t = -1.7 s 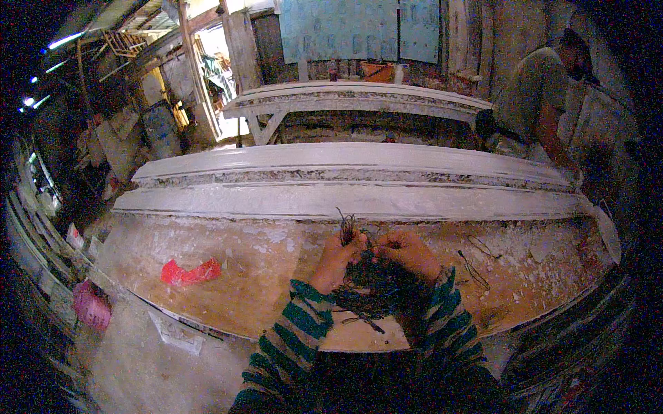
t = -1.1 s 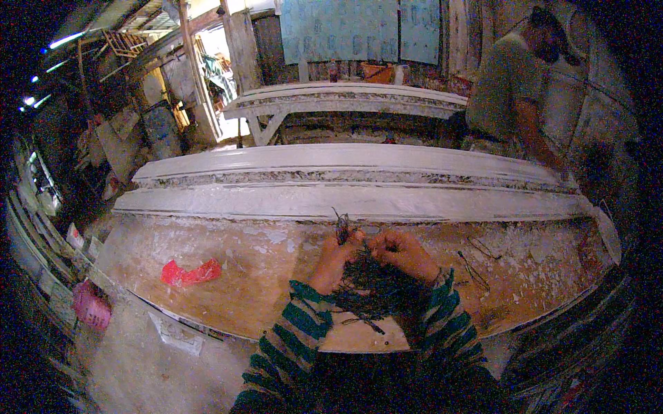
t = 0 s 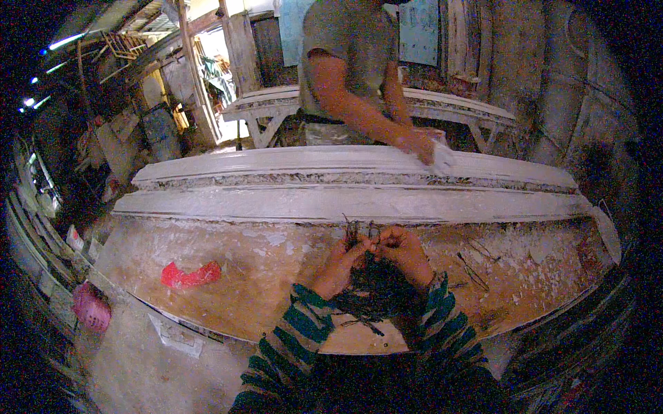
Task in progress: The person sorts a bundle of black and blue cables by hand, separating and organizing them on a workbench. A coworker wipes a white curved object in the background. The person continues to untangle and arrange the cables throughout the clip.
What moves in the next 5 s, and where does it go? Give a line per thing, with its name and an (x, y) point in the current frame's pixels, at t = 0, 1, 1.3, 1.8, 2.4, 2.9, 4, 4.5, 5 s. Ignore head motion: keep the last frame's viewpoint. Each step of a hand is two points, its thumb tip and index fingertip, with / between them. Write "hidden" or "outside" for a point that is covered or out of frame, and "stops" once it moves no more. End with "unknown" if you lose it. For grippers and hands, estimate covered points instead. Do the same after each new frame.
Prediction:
bunch of black and blue looped cables: (351, 239) (353, 241) (359, 242) (346, 234) (347, 237) (323, 229) (347, 237) (330, 232) (331, 229)
left hand: (369, 241)/(369, 244) (368, 240)/(370, 238) (375, 246)/(377, 246) (358, 236)/(365, 244) (360, 236)/(367, 241) (320, 218)/(335, 216) (353, 233)/(367, 240) (333, 222)/(346, 229) (336, 223)/(350, 230)
right hand: (373, 249)/(377, 244) (382, 235)/(382, 235) (378, 242)/(378, 241) (391, 228)/(385, 224) (364, 254)/(366, 236) (367, 271)/(367, 260) (363, 253)/(361, 248) (392, 242)/(391, 237) (394, 260)/(393, 257)

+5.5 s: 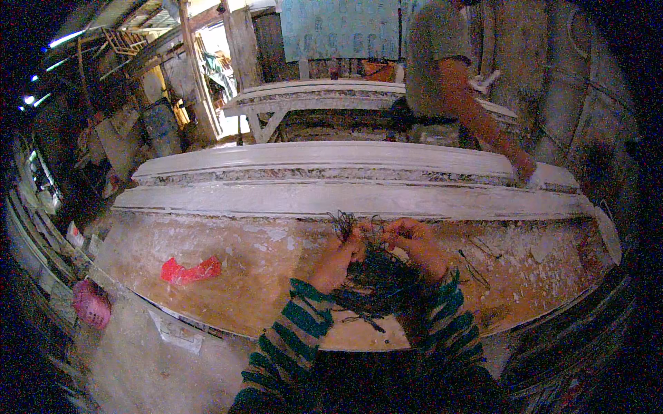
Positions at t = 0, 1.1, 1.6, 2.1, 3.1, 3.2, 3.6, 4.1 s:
left hand: (360, 229)/(372, 232) (347, 228)/(353, 234) (360, 233)/(361, 240) (373, 242)/(369, 243) (359, 232)/(358, 235) (360, 232)/(359, 236) (360, 231)/(357, 236) (367, 238)/(373, 239)
right hand: (386, 238)/(386, 236) (370, 247)/(369, 247) (369, 253)/(368, 254) (376, 241)/(378, 243) (380, 232)/(381, 231) (372, 241)/(374, 239) (364, 251)/(369, 245) (368, 247)/(370, 239)

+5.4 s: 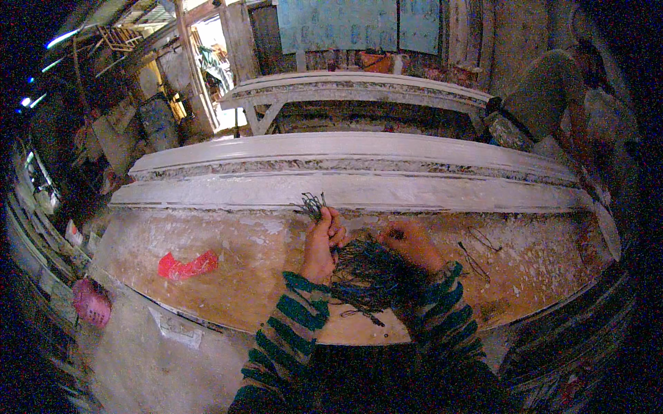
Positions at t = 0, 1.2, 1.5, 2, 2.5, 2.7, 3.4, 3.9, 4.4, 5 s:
bunch of black and blue looped cables: (318, 214) (343, 224) (312, 217) (317, 217) (359, 230) (360, 231) (357, 230) (349, 226) (341, 223) (348, 225)
left hand: (322, 208)/(337, 216) (357, 221)/(367, 226) (314, 205)/(328, 213) (319, 206)/(333, 217) (376, 235)/(382, 239) (380, 237)/(384, 239) (380, 242)/(379, 243) (375, 232)/(373, 237) (360, 222)/(363, 226) (371, 233)/(372, 232)
right hand: (382, 242)/(383, 240) (367, 237)/(370, 236) (390, 255)/(390, 251) (392, 243)/(392, 237) (386, 229)/(390, 224) (382, 229)/(388, 227) (377, 230)/(373, 227) (376, 230)/(376, 230) (382, 224)/(381, 228) (376, 230)/(377, 227)

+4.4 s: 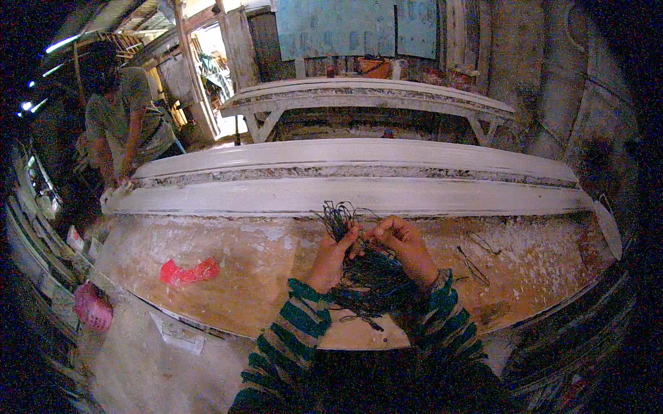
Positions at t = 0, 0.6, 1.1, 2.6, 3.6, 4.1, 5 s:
bunch of black and blue looped cables: (339, 229) (345, 231) (348, 232) (343, 230) (350, 230) (340, 228) (321, 219)
left hand: (357, 228)/(360, 232) (368, 238)/(369, 238) (372, 240)/(373, 235) (368, 242)/(363, 238) (359, 232)/(366, 248) (352, 226)/(360, 234) (326, 216)/(338, 227)
right hand: (378, 230)/(378, 233) (373, 235)/(373, 232) (371, 242)/(372, 231) (384, 233)/(386, 225) (379, 232)/(376, 225) (362, 248)/(357, 233) (387, 256)/(387, 254)

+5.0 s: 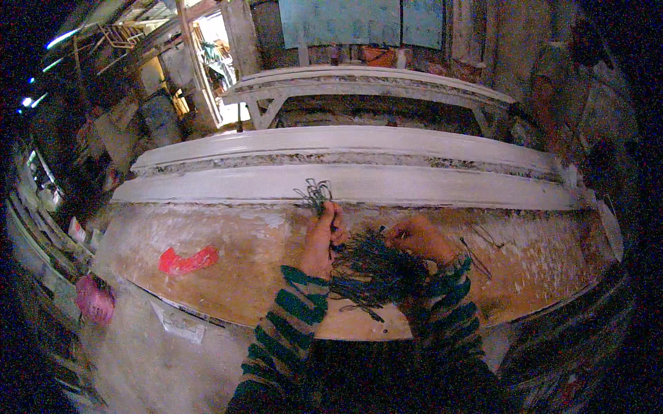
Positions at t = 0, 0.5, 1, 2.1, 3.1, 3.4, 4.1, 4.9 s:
bunch of black and blue looped cables: (322, 206) (351, 218) (340, 214) (348, 215) (336, 212) (359, 225) (341, 213) (327, 208)
left hand: (328, 203)/(340, 215) (368, 226)/(375, 225) (354, 213)/(360, 223) (361, 218)/(369, 221) (352, 211)/(358, 214) (382, 239)/(376, 239) (351, 213)/(359, 222) (337, 207)/(347, 213)
right hand: (389, 246)/(389, 244) (375, 234)/(376, 234) (373, 237)/(371, 230) (374, 229)/(372, 215) (386, 225)/(388, 225) (375, 230)/(376, 230) (379, 226)/(376, 220) (385, 227)/(386, 226)

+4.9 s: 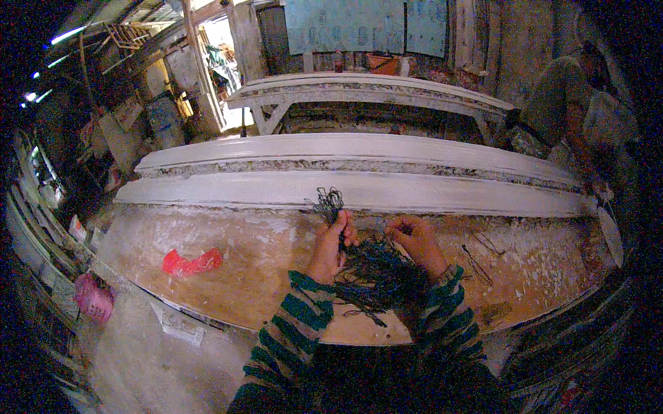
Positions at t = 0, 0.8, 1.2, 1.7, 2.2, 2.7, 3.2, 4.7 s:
bunch of black and blue looped cables: (333, 213) (359, 228) (347, 218) (328, 212) (346, 219) (335, 211) (343, 215) (359, 222)
left hand: (342, 212)/(352, 219) (375, 231)/(374, 240) (355, 218)/(361, 229) (332, 207)/(345, 216) (352, 220)/(362, 232) (343, 211)/(354, 220) (358, 218)/(361, 222) (376, 231)/(372, 242)
right hand: (389, 233)/(390, 232) (377, 231)/(377, 234) (384, 230)/(386, 229) (388, 258)/(387, 251) (383, 258)/(385, 253) (391, 234)/(389, 222) (383, 233)/(383, 232) (377, 233)/(380, 232)

